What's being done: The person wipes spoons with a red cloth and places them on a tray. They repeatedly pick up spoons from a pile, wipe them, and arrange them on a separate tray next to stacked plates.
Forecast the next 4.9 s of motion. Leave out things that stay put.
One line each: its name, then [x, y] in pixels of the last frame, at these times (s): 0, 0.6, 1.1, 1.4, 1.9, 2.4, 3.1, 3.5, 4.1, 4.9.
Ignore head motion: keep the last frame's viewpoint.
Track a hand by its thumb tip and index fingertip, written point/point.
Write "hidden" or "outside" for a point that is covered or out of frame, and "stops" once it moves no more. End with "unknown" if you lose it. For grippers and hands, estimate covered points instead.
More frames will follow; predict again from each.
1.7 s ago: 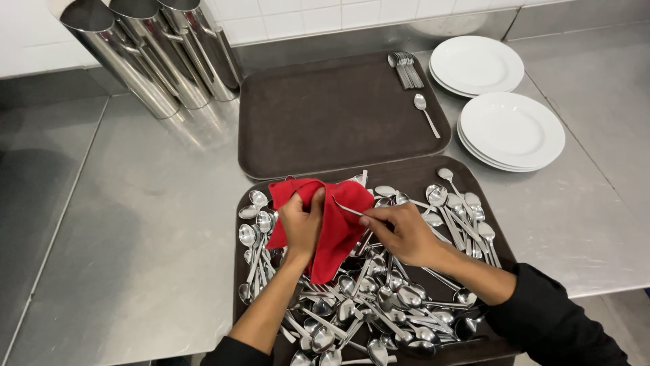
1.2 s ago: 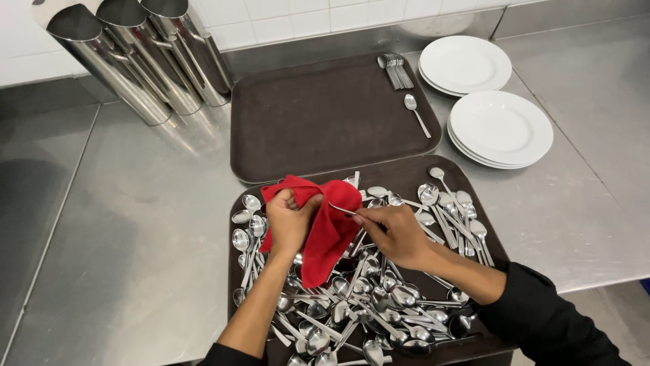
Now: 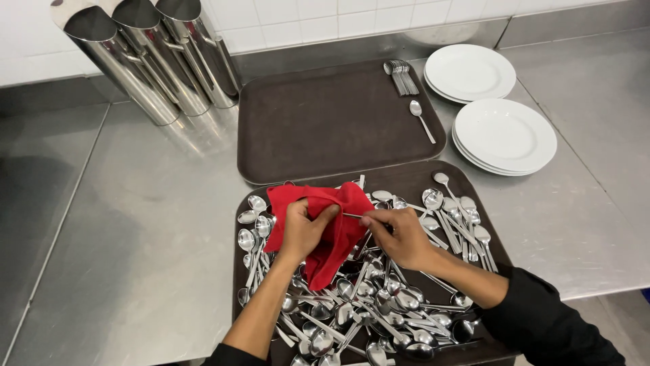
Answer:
red cloth: [327, 222] [328, 226] [328, 227] [327, 225] [326, 222] [315, 208] stops
steel teaspoon: [351, 216] [347, 214] [344, 224] [335, 222] [332, 226] [342, 197] [347, 197] [347, 198] [332, 201] [344, 195]
left hand: [348, 203]/[336, 213] [317, 194]/[315, 219] [327, 194]/[330, 211] [312, 197]/[323, 222] [301, 196]/[309, 221] [358, 215]/[353, 225] [361, 221]/[359, 229] [357, 217]/[360, 214] [358, 221]/[359, 223] [359, 219]/[361, 224]
right hand: [366, 224]/[357, 227] [362, 224]/[353, 228] [358, 238]/[347, 240] [353, 249]/[361, 261] [350, 255]/[368, 270] [362, 235]/[368, 247] [364, 235]/[369, 251] [358, 245]/[366, 262] [365, 238]/[371, 253] [360, 241]/[368, 248]

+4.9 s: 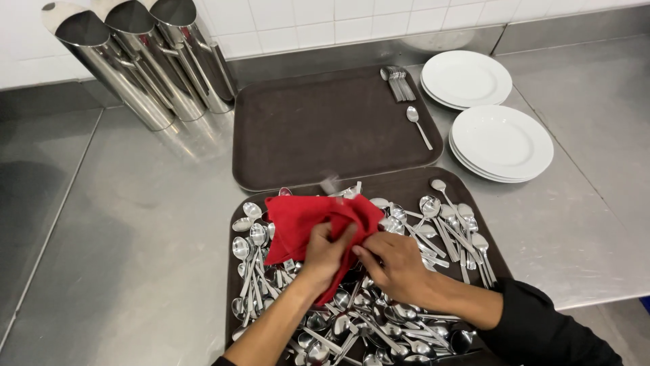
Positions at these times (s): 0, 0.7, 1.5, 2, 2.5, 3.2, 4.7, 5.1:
steel teaspoon: [340, 202] [330, 208] [330, 210] [345, 201] [381, 198] [394, 192] [384, 207] [379, 209]
left hand: [356, 226]/[358, 231] [363, 225]/[360, 237] [353, 232]/[353, 236] [347, 221]/[349, 242] [375, 233]/[368, 260] [373, 234]/[367, 264] [375, 234]/[368, 253] [375, 244]/[360, 260]
right hand: [357, 249]/[365, 257] [361, 245]/[371, 256] [361, 249]/[372, 264] [361, 231]/[367, 239] [380, 205]/[374, 216] [392, 192]/[384, 199] [373, 210]/[371, 220] [372, 215]/[369, 225]

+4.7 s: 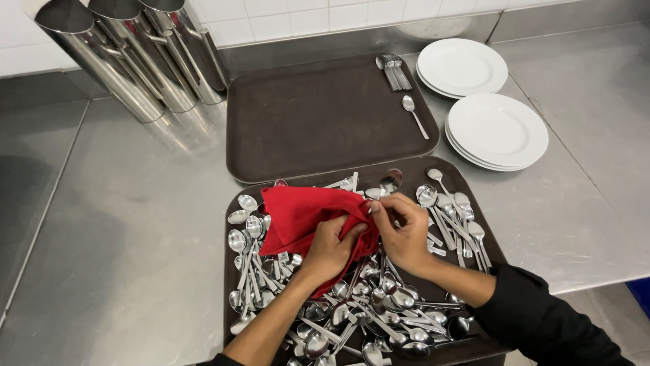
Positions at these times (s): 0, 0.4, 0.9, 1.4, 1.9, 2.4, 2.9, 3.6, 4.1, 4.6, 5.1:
red cloth: [310, 218] [312, 217] [314, 214] [312, 213] [311, 215] [310, 207] [327, 214] [325, 219] [319, 224] stops
steel teaspoon: [381, 197] [376, 199] [378, 189] [423, 110] [416, 116] stops
steel teaspoon: [445, 190] [445, 190] [445, 190] [445, 190] [445, 190] [445, 190] [444, 188] [365, 203] [349, 211] stops
left hand: [372, 224]/[364, 243] [371, 235]/[357, 250] [365, 243]/[352, 255] [369, 244]/[357, 242] [369, 246]/[357, 245] [351, 211]/[336, 235] [297, 192]/[315, 211] [318, 194]/[327, 194] [330, 201]/[312, 223] [323, 196]/[311, 219] [323, 194]/[313, 218]
right hand: [370, 201]/[367, 210] [368, 205]/[365, 215] [373, 194]/[370, 201] [422, 107]/[423, 113] [417, 116]/[420, 116] [433, 186]/[434, 184] [437, 189]/[444, 185] [363, 205]/[364, 198] [357, 219]/[358, 227] [361, 215]/[363, 231] [360, 215]/[369, 235]

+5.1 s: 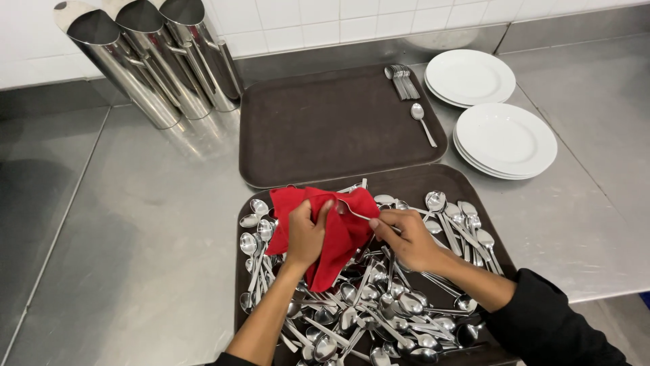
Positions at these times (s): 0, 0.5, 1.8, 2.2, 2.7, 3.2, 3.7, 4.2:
red cloth: [331, 232] [332, 234] [329, 233] [333, 235] [334, 235] [332, 231] [337, 232] [328, 216]
steel teaspoon: [360, 216] [360, 222] [357, 222] [357, 226] [355, 229] [359, 221] [365, 223] [368, 220]
left hand: [335, 201]/[325, 224] [345, 212]/[332, 231] [335, 200]/[327, 218] [345, 206]/[334, 217] [350, 208]/[336, 220] [339, 204]/[326, 213] [350, 208]/[348, 215] [357, 216]/[348, 222]
right hand: [371, 222]/[380, 242] [372, 225]/[382, 244] [369, 236]/[380, 252] [367, 236]/[378, 255] [366, 240]/[371, 257] [370, 233]/[377, 250] [371, 228]/[382, 246] [374, 221]/[385, 236]

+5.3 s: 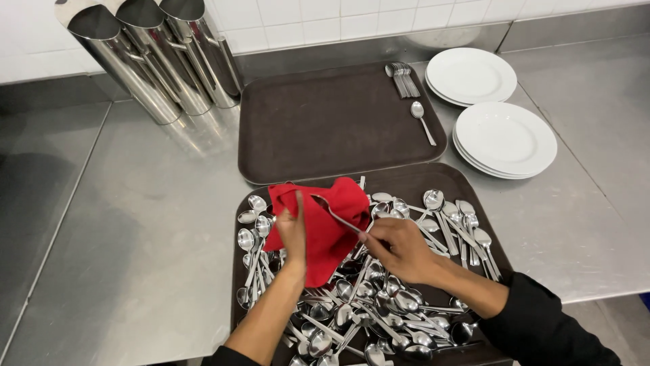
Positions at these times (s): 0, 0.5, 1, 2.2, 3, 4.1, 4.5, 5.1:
red cloth: [322, 227] [314, 213] [324, 212] [321, 211] [320, 218] [320, 217] stops
steel teaspoon: [342, 221] [358, 201] [347, 220] [351, 218] [390, 205] [439, 129] [429, 124] [417, 125]
left hand: [302, 199]/[310, 222] [366, 219]/[357, 235] [342, 208]/[344, 223] [346, 210]/[346, 228] [388, 232]/[373, 249] [389, 244]/[371, 250] [384, 240]/[376, 247] [383, 243]/[371, 248]
right hand: [364, 239]/[376, 255] [365, 239]/[376, 256] [360, 247]/[370, 265] [362, 243]/[373, 260] [380, 199]/[370, 210] [434, 126]/[437, 128] [421, 122]/[429, 124] [409, 127]/[415, 122]

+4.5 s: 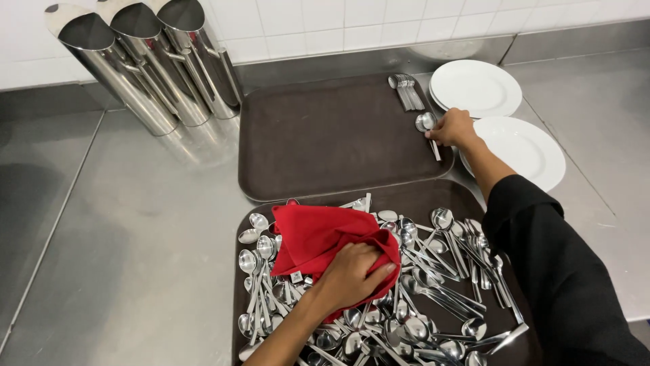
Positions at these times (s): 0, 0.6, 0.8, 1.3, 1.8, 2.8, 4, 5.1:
steel teaspoon: [433, 137] [421, 138] [416, 128] [398, 88] [394, 88] hidden hidden hidden
steel teaspoon: [428, 136] [420, 138] [415, 127] [393, 83] [391, 83] hidden hidden hidden
left hand: [392, 265]/[384, 271] [391, 268]/[378, 271] [395, 271]/[384, 271] [396, 281]/[385, 275] [389, 284]/[385, 281] [392, 282]/[389, 273] [390, 280]/[388, 274] [390, 259]/[386, 260]
right hand: [425, 135]/[432, 137] [413, 140]/[419, 135] [408, 129]/[414, 122] [389, 91]/[397, 86] [388, 93]/[395, 87] [386, 93]/[393, 94] [394, 89]/[398, 69] [442, 122]/[438, 117]

